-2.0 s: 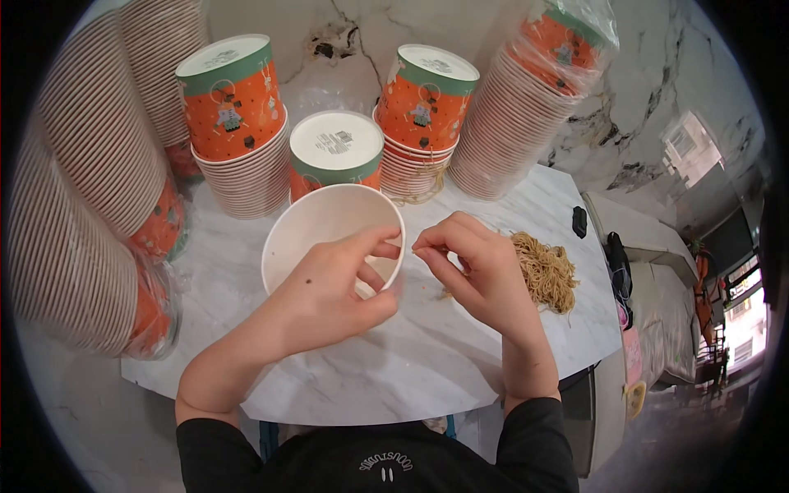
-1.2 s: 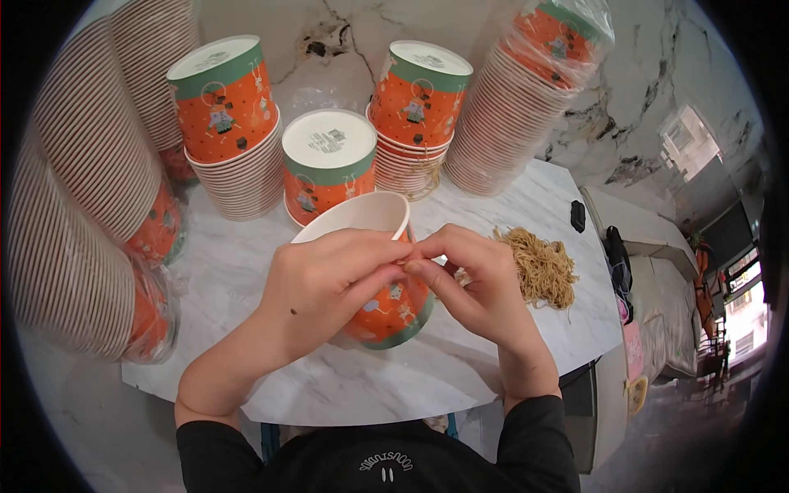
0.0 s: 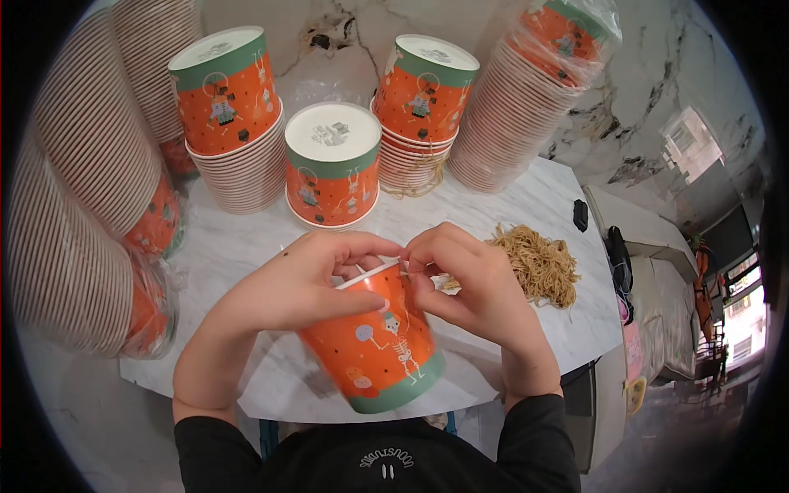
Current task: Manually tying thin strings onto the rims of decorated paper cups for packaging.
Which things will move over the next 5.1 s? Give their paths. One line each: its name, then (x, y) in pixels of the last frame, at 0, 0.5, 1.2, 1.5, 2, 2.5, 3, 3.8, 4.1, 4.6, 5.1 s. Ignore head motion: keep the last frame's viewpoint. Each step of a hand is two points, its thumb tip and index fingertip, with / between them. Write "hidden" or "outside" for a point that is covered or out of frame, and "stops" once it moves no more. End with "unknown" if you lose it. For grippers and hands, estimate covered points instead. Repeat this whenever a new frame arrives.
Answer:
orange and green paper cup: (367, 330) (350, 249) (353, 250) (360, 281) (344, 288) (370, 299) (352, 287) (339, 323) (377, 382) (342, 355) (329, 353)
thin tan string: (404, 265) (414, 249) (411, 248) (401, 253) hidden hidden hidden (384, 278) (391, 263) (392, 247) (384, 244)
left hand: (380, 306)/(400, 248) (376, 303)/(401, 243) (390, 298)/(408, 246) (386, 262)/(400, 249) (368, 259)/(364, 254) (346, 249)/(341, 240) (314, 239)/(312, 243) (372, 294)/(381, 258) (373, 304)/(376, 285) (379, 269)/(388, 274) (373, 250)/(363, 267)
right hand: (418, 281)/(422, 265) (425, 272)/(427, 256) (415, 268)/(419, 250) (409, 271)/(412, 253) (421, 260)/(423, 243) (402, 257)/(380, 246) (401, 223)/(390, 203) (395, 262)/(390, 252) (413, 233)/(404, 220) (397, 229)/(388, 220) (391, 227)/(396, 208)

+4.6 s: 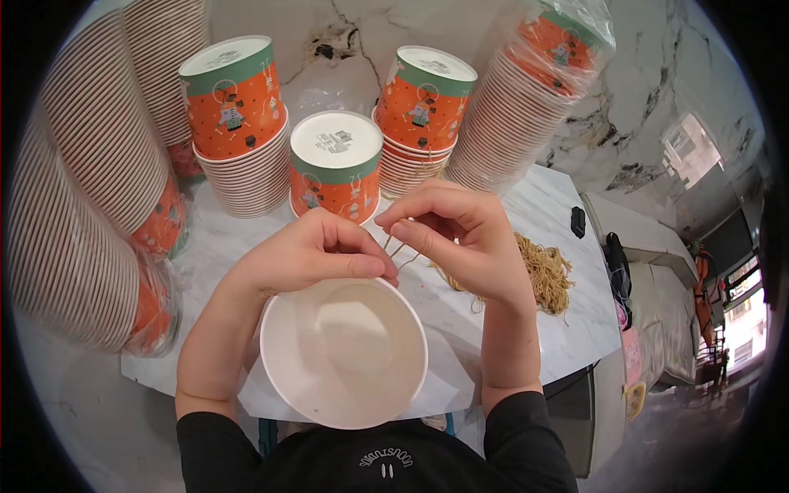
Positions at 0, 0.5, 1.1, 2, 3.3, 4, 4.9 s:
orange and green paper cup: (344, 351) (331, 351) (343, 343) (336, 345) (344, 328) (342, 323) (341, 314)
thin tan string: (393, 248) (385, 246) (369, 224) (367, 231) (356, 233) stops
left hand: (381, 270)/(389, 274) (375, 252)/(365, 268) (366, 240)/(361, 251) (358, 248)/(365, 244) (347, 230)/(353, 223) (343, 210)/(348, 219) (339, 203)/(352, 213)
right hand: (398, 230)/(389, 222) (392, 230)/(397, 211) (383, 230)/(365, 200) (374, 222)/(370, 218) (374, 218)/(376, 216) (356, 231)/(362, 219) (366, 221)/(372, 212)

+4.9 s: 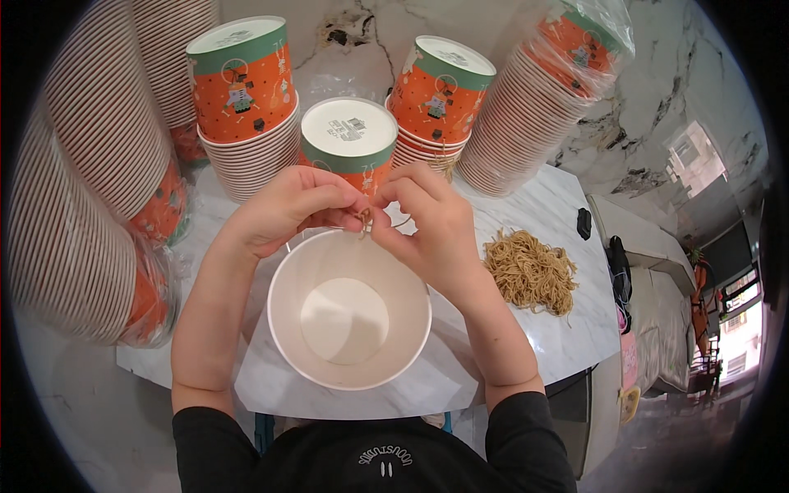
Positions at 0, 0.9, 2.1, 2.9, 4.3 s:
left hand: (350, 193)/(363, 204) (347, 203)/(349, 204) (353, 222)/(353, 203) (344, 214)/(345, 198) (347, 214)/(348, 214)
right hand: (378, 213)/(386, 204) (363, 230)/(377, 222) (362, 231)/(372, 223) (360, 235)/(368, 223) (374, 230)/(376, 220)

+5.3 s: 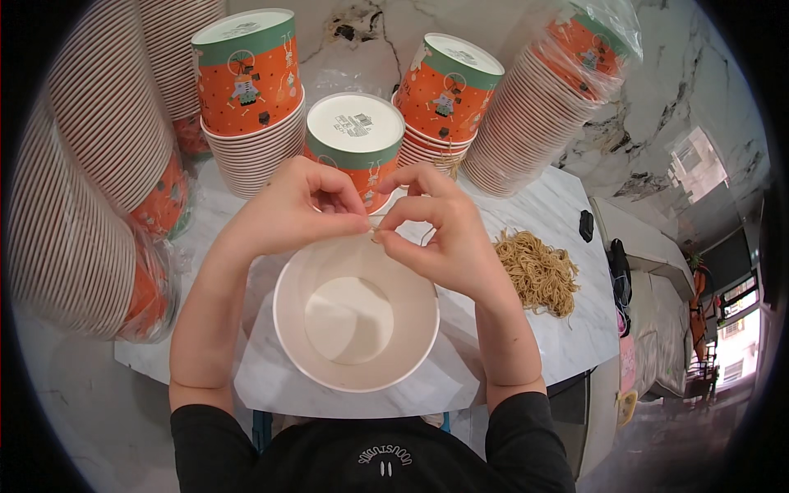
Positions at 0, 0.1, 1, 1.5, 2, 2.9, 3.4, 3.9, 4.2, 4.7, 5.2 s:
orange and green paper cup: (355, 311) (355, 310) (349, 314) (347, 313) (354, 302) (364, 301) (369, 283) (341, 237) stops
thin tan string: (374, 228) (375, 219) (369, 216) (350, 193) (372, 203) (377, 206) (405, 193) (429, 225) (419, 240) (394, 217) (386, 236)
left hand: (358, 227)/(354, 224) (357, 220)/(353, 218) (367, 200)/(374, 146) (332, 155)/(326, 93) (334, 208)/(335, 179) (373, 217)/(364, 200) (353, 204)/(350, 200) (410, 273)/(409, 258) (418, 265)/(400, 238) (389, 241)/(383, 246) (367, 247)/(363, 247)
right hand: (388, 237)/(396, 230) (390, 235)/(392, 225) (369, 229)/(373, 214) (368, 239)/(371, 227) (374, 221)/(374, 215) (373, 206)/(372, 206) (419, 189)/(418, 169) (527, 175)/(464, 153) (527, 182)/(462, 172) (404, 223)/(394, 205) (399, 244)/(399, 231)

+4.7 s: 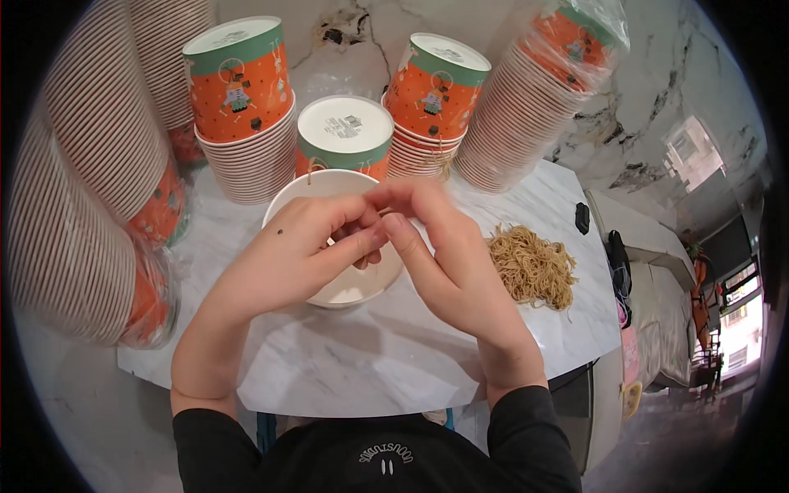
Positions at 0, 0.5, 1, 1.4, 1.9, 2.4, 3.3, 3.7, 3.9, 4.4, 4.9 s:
orange and green paper cup: (337, 239) (337, 239) (337, 239) (337, 239) (337, 239) (337, 239) (323, 243) (324, 241) (323, 242) (321, 243) (328, 245)
thin tan string: (385, 214) (378, 233) (406, 267) (402, 291) (399, 275) (407, 279) (378, 303) (375, 297) (371, 297) (370, 301) (387, 287)
left hand: (381, 238)/(376, 244) (360, 245)/(356, 245) outside outside (373, 315)/(377, 285) (370, 323)/(379, 313) (344, 296)/(368, 281) (346, 294)/(365, 285) (349, 296)/(363, 286) (353, 291)/(350, 293) (358, 283)/(359, 284)
right hand: (394, 219)/(384, 203) (390, 240)/(390, 227) (409, 270)/(411, 263) (410, 295)/(411, 288) (385, 306)/(383, 296) (382, 323)/(385, 317) (382, 317)/(390, 308) (380, 312)/(392, 304) (377, 310)/(387, 301) (387, 302)/(389, 291) (411, 284)/(394, 248)

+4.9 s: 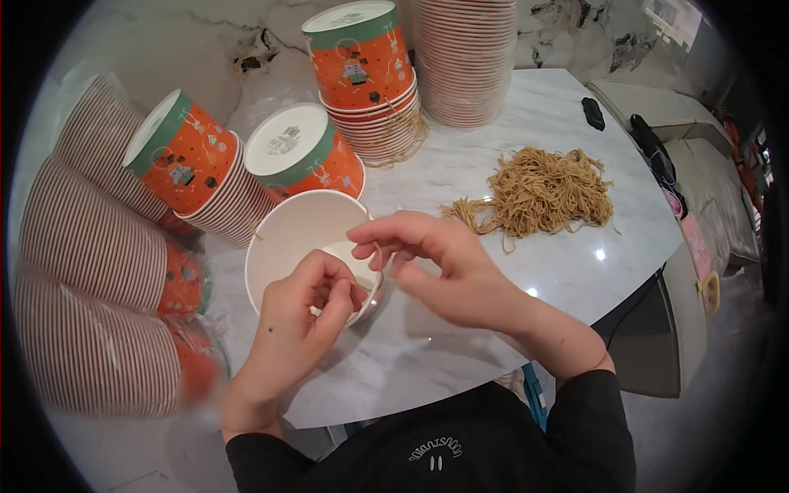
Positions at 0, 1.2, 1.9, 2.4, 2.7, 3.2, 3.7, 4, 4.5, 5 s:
orange and green paper cup: (314, 259) (344, 324) (345, 312) (354, 360) (336, 344) (347, 327) (359, 345) (356, 343) (353, 341) (357, 348)
thin tan string: (374, 281) (375, 306) (367, 266) (318, 359) (305, 337) (296, 298) (315, 267) (314, 262) (294, 333) (291, 338)
left hand: (347, 287)/(349, 286) (349, 330)/(345, 327) (330, 280)/(347, 285) (328, 334)/(345, 331) (312, 291)/(306, 270) (323, 264)/(310, 244) (313, 279)/(306, 271) (309, 283)/(304, 274) (312, 265)/(304, 257) (311, 274)/(317, 263)
right hand: (392, 270)/(361, 240) (384, 290)/(373, 292) (391, 260)/(387, 239) (385, 297)/(368, 288) (351, 274)/(333, 253) (341, 243)/(332, 228) (338, 244)/(334, 239) (332, 244)/(330, 237) (331, 256)/(321, 246) (352, 276)/(341, 268)

